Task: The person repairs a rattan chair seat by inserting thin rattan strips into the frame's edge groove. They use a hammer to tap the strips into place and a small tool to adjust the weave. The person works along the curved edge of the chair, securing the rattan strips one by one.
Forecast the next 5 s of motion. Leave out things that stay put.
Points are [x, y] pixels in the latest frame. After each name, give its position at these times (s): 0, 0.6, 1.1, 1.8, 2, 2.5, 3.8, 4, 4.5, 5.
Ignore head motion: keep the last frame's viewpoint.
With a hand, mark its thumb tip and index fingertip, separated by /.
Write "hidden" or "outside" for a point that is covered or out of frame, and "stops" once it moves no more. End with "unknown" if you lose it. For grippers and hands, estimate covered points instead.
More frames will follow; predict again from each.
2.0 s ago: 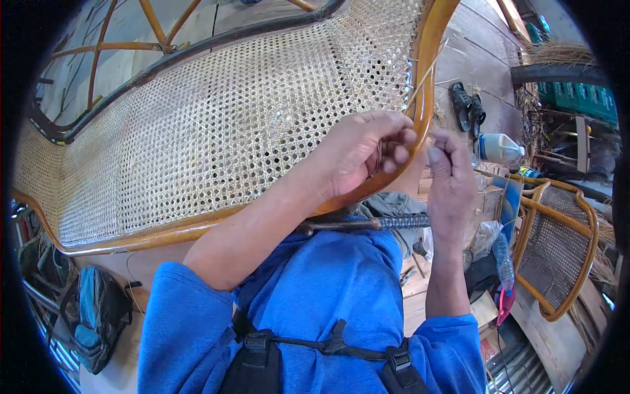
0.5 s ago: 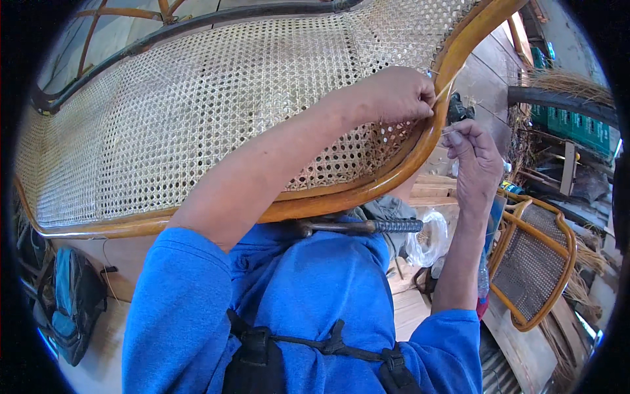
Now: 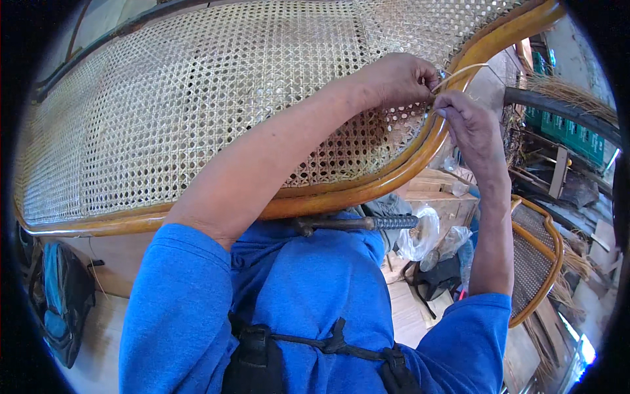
hammer with black grip: [352, 224] [352, 224] [352, 224] [352, 224] [352, 224] [352, 224] [352, 224] [352, 224] [351, 228] [477, 197]
thin rattan strip: [468, 67] [468, 63] [467, 64] [469, 65] [473, 66] [486, 87] [491, 85] [488, 94] [476, 75] [463, 57]
left hand: [431, 101]/[430, 96] [428, 97]/[427, 97] [439, 95]/[429, 95] [442, 95]/[437, 96] [445, 97]/[441, 97] [456, 106]/[460, 102] [462, 100]/[468, 102] [459, 111]/[465, 108] [439, 105]/[441, 97] [435, 102]/[430, 95]
right hand: [444, 109]/[440, 103] [437, 110]/[430, 106] [433, 118]/[430, 108] [434, 116]/[431, 107] [434, 117]/[432, 107] [441, 127]/[431, 110] [438, 117]/[435, 113] [430, 137]/[425, 128] [352, 239]/[360, 221] [470, 206]/[472, 205]

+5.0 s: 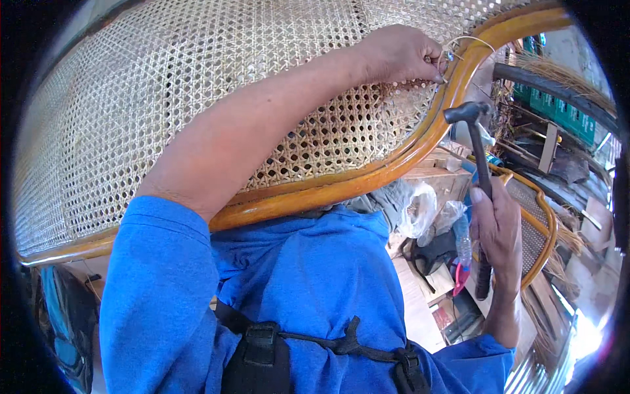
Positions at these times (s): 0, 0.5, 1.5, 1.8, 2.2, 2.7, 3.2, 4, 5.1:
hammer with black grip: [484, 182] [482, 160] [474, 163] [490, 166] [475, 172] [474, 162] [466, 166] [473, 163] [463, 177]
thin rattan strip: [471, 38] [470, 40] [469, 35] [471, 35] [472, 35] [470, 33] [471, 33] [472, 32] [483, 31]
left hand: [439, 82]/[433, 75] [439, 76]/[432, 73] [441, 80]/[433, 76] [441, 82]/[434, 75] [440, 81]/[434, 74] [439, 81]/[433, 74] [439, 81]/[432, 74] [439, 82]/[429, 72] [439, 72]/[427, 63]
right hand: [477, 191]/[478, 189] [479, 170]/[481, 162] [471, 172]/[476, 157] [473, 180]/[479, 175] [465, 186]/[470, 176] [466, 176]/[472, 170] [460, 178]/[470, 178] [463, 179]/[472, 176] [456, 183]/[462, 186]

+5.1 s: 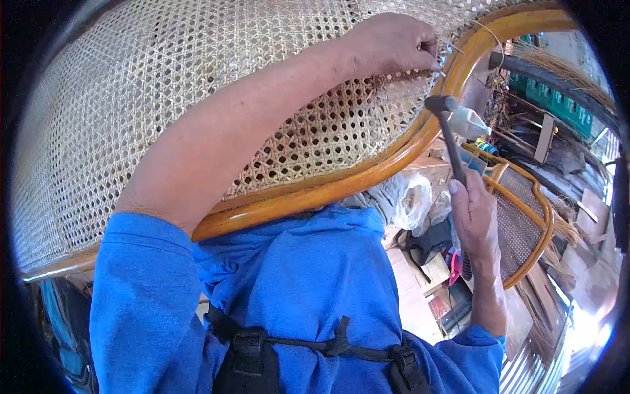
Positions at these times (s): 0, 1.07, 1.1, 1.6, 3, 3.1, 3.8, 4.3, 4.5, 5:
left hand: [436, 67]/[423, 57] [377, 159]/[377, 133] [383, 162]/[381, 133] [412, 146]/[396, 114] [410, 101]/[380, 78] [411, 101]/[381, 78] [393, 219]/[371, 212] [387, 224]/[368, 217] stops
right hand: [452, 182]/[458, 184] [450, 177]/[456, 181] [453, 177]/[457, 181] [449, 171]/[455, 173] [451, 171]/[454, 170] [451, 172]/[453, 168] [450, 176]/[455, 180] [450, 184]/[455, 186] [447, 183]/[453, 185] [449, 192]/[454, 199]

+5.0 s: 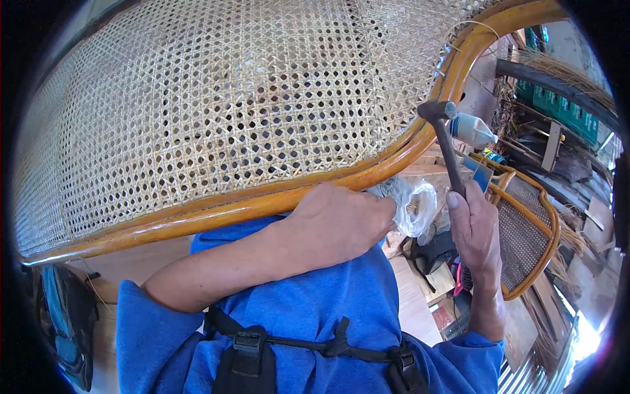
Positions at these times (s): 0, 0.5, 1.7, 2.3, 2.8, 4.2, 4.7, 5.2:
hammer with black grip: [457, 182] [447, 185] [440, 188] [433, 195] [423, 201] [406, 200] [408, 198] [394, 197]
left hand: [386, 229]/[366, 220] [384, 225]/[373, 211] [370, 186]/[378, 142] [363, 196]/[367, 154] [361, 196]/[366, 160] [383, 117]/[341, 102] [369, 115]/[339, 109] [365, 115]/[336, 106]
right hand: [452, 192]/[457, 201] [443, 193]/[451, 200] [434, 198]/[441, 202] [428, 209]/[433, 209] [419, 210]/[426, 210] [400, 204]/[395, 217] [401, 204]/[394, 213] [386, 206]/[384, 209]

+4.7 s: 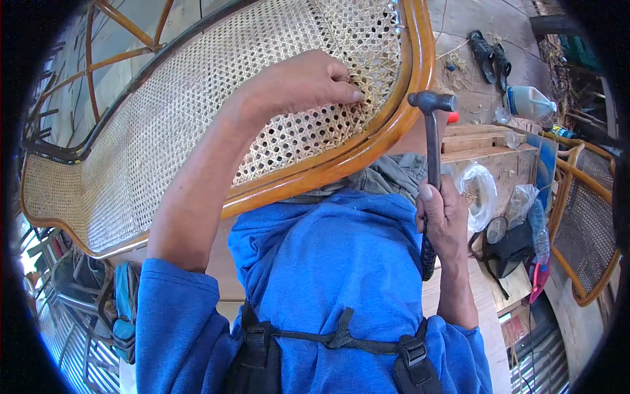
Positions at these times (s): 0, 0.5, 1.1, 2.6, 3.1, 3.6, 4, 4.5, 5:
rattan chair with woven cane panel: [207, 108] [207, 108] [207, 108] [194, 67] [209, 89] [166, 59] [187, 29] [206, 14] [205, 18]
hammer with black grip: [434, 177] [422, 180] [535, 146] hidden hidden hidden [541, 33] [531, 108] [490, 71]
left hand: [359, 98]/[332, 101] [357, 99]/[326, 99] [116, 148]/[137, 156] [134, 221]/[137, 203] [117, 221]/[122, 203] [88, 212]/[96, 198] [59, 134]/[69, 130] [66, 92]/[71, 86] unknown
right hand: [424, 184]/[423, 196] [412, 190]/[417, 195] [517, 136]/[518, 140] unknown

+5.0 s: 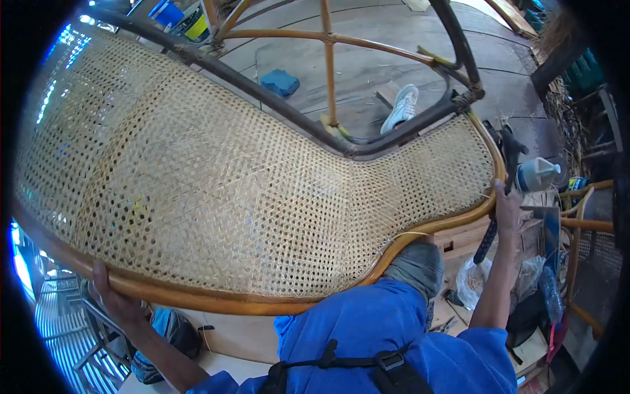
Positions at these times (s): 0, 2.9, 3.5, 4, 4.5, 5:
rattan chair with woven cane panel: [251, 167] [340, 263] stops
right hand: [499, 180]/[498, 185] [453, 291]/[455, 287] [417, 262]/[417, 254] [393, 260]/[394, 249] [402, 255]/[399, 253] [400, 258]/[398, 259]

